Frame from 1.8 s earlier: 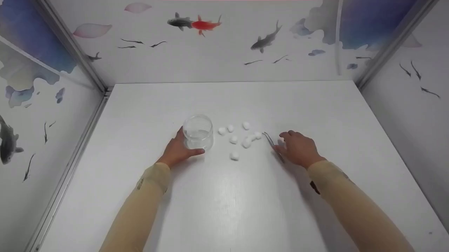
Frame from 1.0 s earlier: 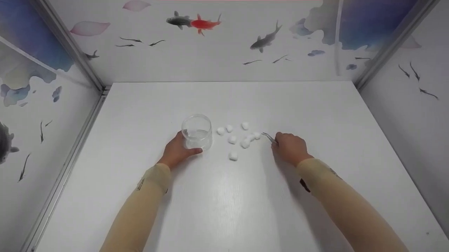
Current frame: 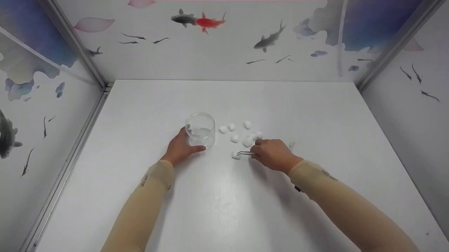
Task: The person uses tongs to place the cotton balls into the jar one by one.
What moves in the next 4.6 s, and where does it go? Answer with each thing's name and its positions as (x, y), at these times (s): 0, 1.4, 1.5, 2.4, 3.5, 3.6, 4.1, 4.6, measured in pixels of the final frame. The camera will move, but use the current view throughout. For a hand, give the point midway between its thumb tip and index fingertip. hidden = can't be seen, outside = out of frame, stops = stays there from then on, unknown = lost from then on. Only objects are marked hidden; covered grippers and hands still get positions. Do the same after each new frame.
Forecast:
metal tweezers: (248, 153) (233, 120) (227, 119) (266, 128) (272, 136) (271, 137) (271, 136) (273, 133)
white cotton ball: (236, 155) (219, 120) (212, 120) (207, 142) stops
right hand: (256, 157) (240, 123) (234, 123) (272, 131) (278, 140) (277, 140) (276, 141) (280, 138)

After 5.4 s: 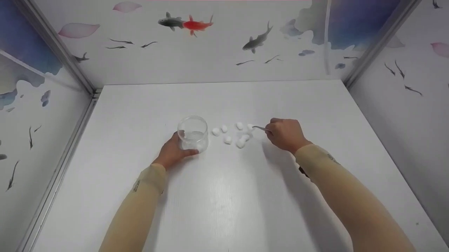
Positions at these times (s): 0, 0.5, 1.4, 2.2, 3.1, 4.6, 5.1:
metal tweezers: (263, 129) (238, 121) (216, 126) (256, 139) (251, 143) (248, 131) (218, 121)
white cotton ball: (250, 127) (224, 119) hidden hidden hidden hidden hidden
white cotton ball: (241, 143) (241, 143) (241, 143) (241, 143) (241, 144) (237, 132) (207, 121)
right hand: (270, 132) (245, 123) (226, 129) (263, 142) (259, 146) (256, 133) (228, 124)

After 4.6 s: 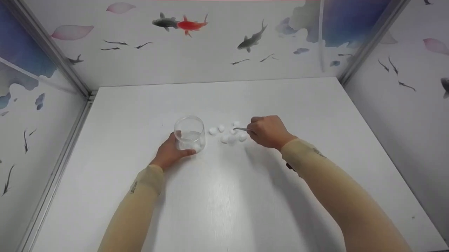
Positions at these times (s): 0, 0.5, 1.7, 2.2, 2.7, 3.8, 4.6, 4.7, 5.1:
metal tweezers: (245, 130) (215, 120) (249, 130) (255, 134) (253, 137) (251, 138) (254, 135) (253, 135) (248, 130)
white cotton ball: (234, 131) (203, 121) hidden hidden hidden hidden hidden hidden hidden
right hand: (252, 132) (225, 124) (257, 134) (261, 138) (259, 140) (259, 140) (262, 138) (261, 137) (256, 133)

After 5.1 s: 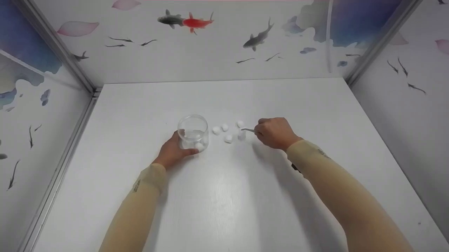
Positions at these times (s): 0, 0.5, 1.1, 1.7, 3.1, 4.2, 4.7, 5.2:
metal tweezers: (252, 130) (235, 120) (215, 119) (209, 127) (243, 138) (240, 140) (245, 137) (243, 136)
white cotton ball: (241, 132) (225, 121) (205, 119) hidden hidden hidden hidden hidden
right hand: (260, 133) (243, 124) (225, 122) (219, 130) (251, 141) (249, 143) (253, 139) (252, 138)

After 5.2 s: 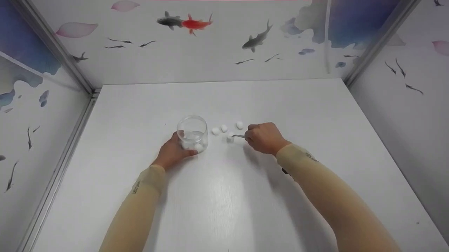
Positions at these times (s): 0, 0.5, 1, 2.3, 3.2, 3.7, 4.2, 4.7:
metal tweezers: (242, 137) (239, 134) (236, 130) (215, 126) (226, 123) (251, 127) (254, 128) (256, 128)
white cotton ball: (230, 134) (227, 132) (223, 129) (202, 125) hidden hidden hidden hidden
right hand: (251, 139) (248, 137) (244, 133) (225, 129) (235, 127) (258, 131) (262, 133) (263, 133)

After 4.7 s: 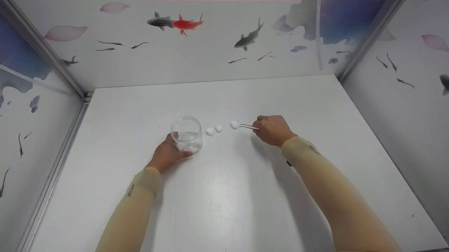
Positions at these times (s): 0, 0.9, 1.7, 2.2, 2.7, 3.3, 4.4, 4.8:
metal tweezers: (250, 127) (246, 125) (243, 126) (245, 124) (248, 125) (239, 123) (213, 121) (203, 126)
white cotton ball: (234, 125) (234, 125) (234, 124) (236, 123) (238, 124) (228, 121) (200, 119) (191, 125)
right hand: (258, 131) (254, 128) (251, 129) (254, 127) (256, 128) (249, 127) (224, 125) (215, 130)

